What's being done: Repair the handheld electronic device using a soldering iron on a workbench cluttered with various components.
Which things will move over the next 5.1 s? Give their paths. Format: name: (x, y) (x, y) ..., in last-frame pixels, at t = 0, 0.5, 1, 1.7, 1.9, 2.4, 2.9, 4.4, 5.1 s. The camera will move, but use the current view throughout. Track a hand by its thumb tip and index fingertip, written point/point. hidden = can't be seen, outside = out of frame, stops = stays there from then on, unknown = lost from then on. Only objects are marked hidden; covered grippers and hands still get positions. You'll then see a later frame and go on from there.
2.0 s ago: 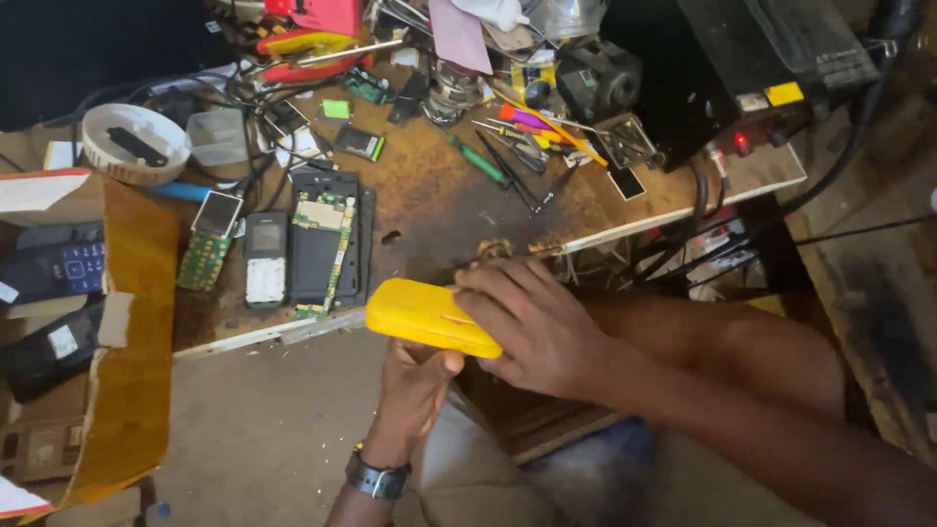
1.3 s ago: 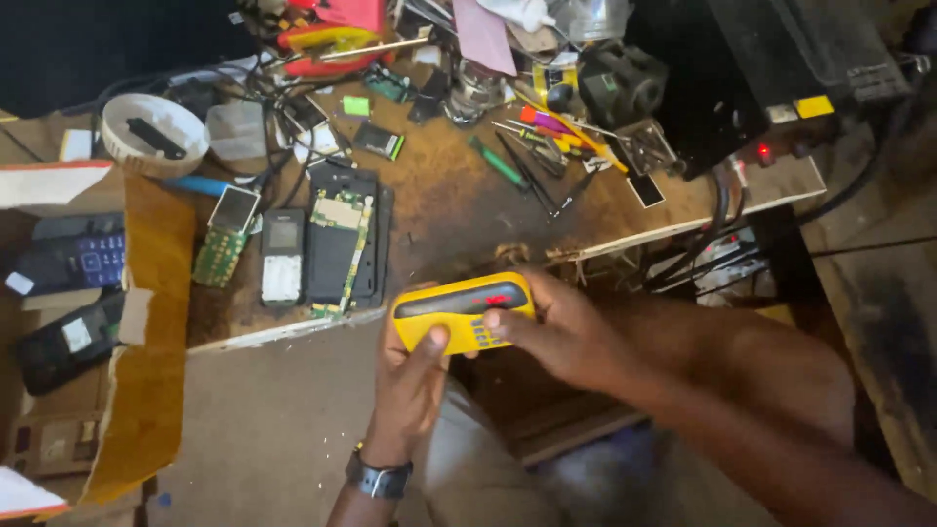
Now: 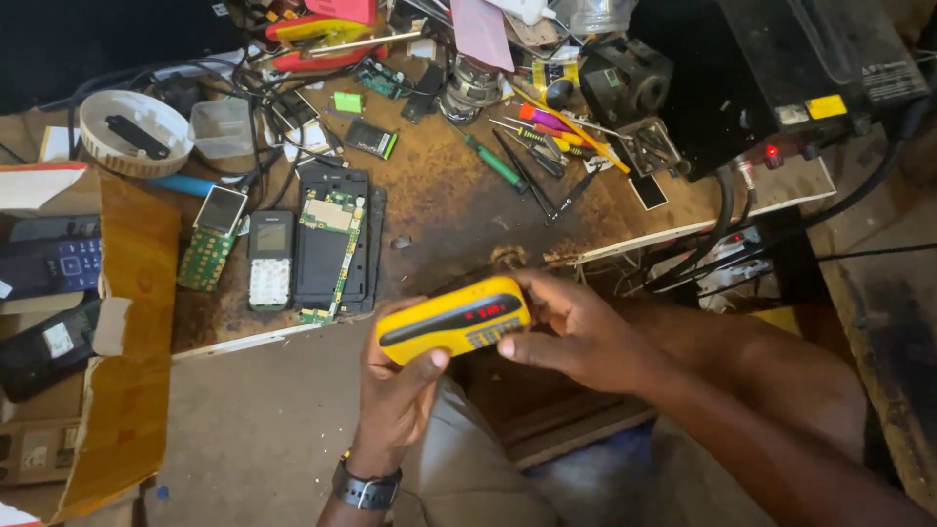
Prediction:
yellow portable radio: (452, 322) (436, 337) (430, 343) (429, 337) (432, 339) (426, 337) (421, 333) (453, 317) (464, 320)
left hand: (445, 355)/(424, 304) (415, 363)/(422, 278) (415, 359)/(416, 275) (411, 358)/(424, 285) (419, 358)/(426, 282) (430, 354)/(428, 286) (363, 328)/(425, 291) (441, 347)/(436, 295) (454, 352)/(446, 302)
right hand: (504, 347)/(484, 292) (501, 360)/(479, 334) (498, 330)/(517, 345) (454, 361)/(461, 298) (469, 354)/(474, 300) (469, 349)/(456, 310) (469, 377)/(457, 339) (516, 321)/(490, 279) (509, 324)/(492, 297)

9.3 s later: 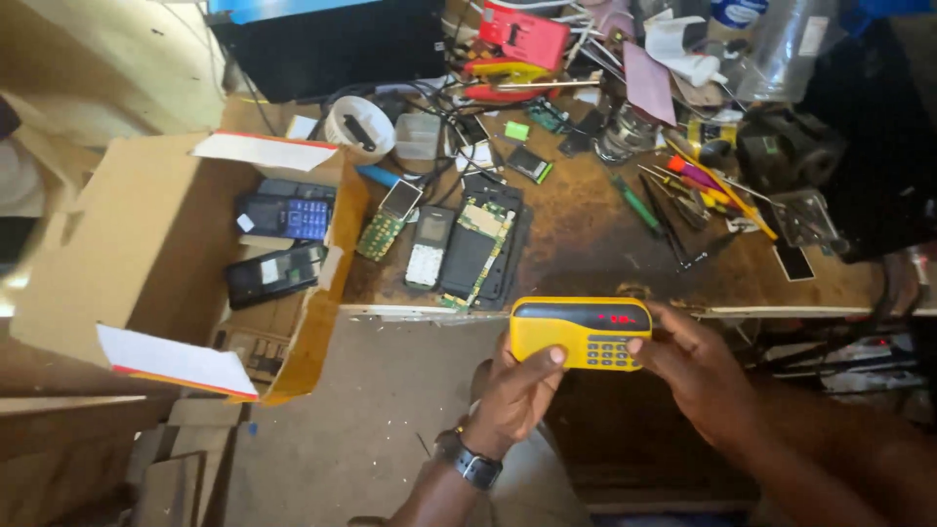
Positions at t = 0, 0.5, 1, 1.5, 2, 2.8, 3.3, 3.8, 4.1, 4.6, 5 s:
yellow portable radio: (580, 334) (582, 334) (582, 332) (574, 326) (575, 327) (575, 327) (576, 327) (577, 325) (578, 325) (579, 327) (615, 285)
right hand: (627, 341)/(611, 308) (632, 342)/(606, 322) (628, 342)/(605, 325) (618, 334)/(601, 305) (620, 335)/(602, 303) (618, 335)/(599, 306) (618, 332)/(598, 304) (619, 333)/(602, 301) (618, 331)/(602, 301) (621, 335)/(605, 296) (672, 298)/(659, 260)

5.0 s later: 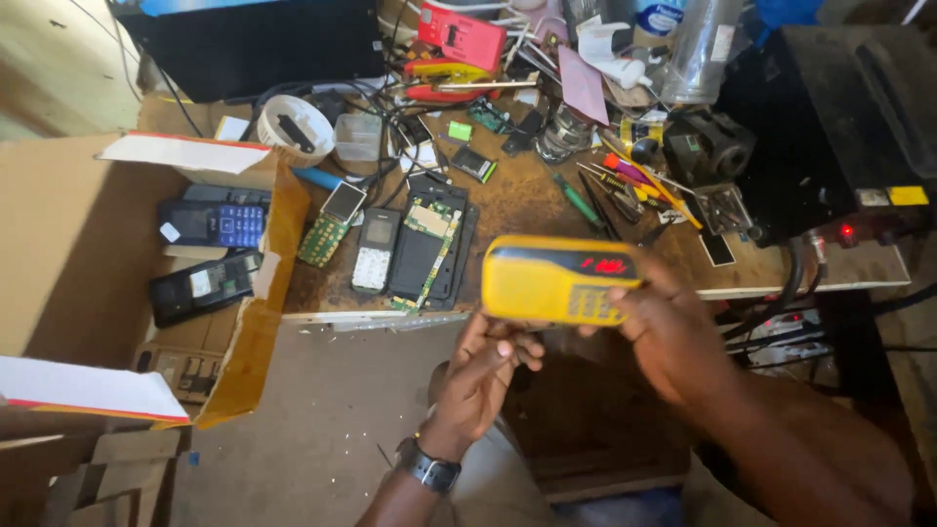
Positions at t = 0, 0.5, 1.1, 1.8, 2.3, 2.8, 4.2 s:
yellow portable radio: (561, 281) (587, 98) (517, 60) (488, 56) (499, 69) (489, 77) (480, 89)
left hand: (512, 343)/(514, 302) (509, 336)/(525, 310) (517, 345)/(527, 320) (532, 353)/(536, 328) stops
right hand: (613, 290)/(600, 255) (627, 106)/(621, 68) (557, 63)/(543, 32) (552, 65)/(528, 22) (564, 75)/(540, 37) (554, 81)/(532, 35) (545, 81)/(516, 59)

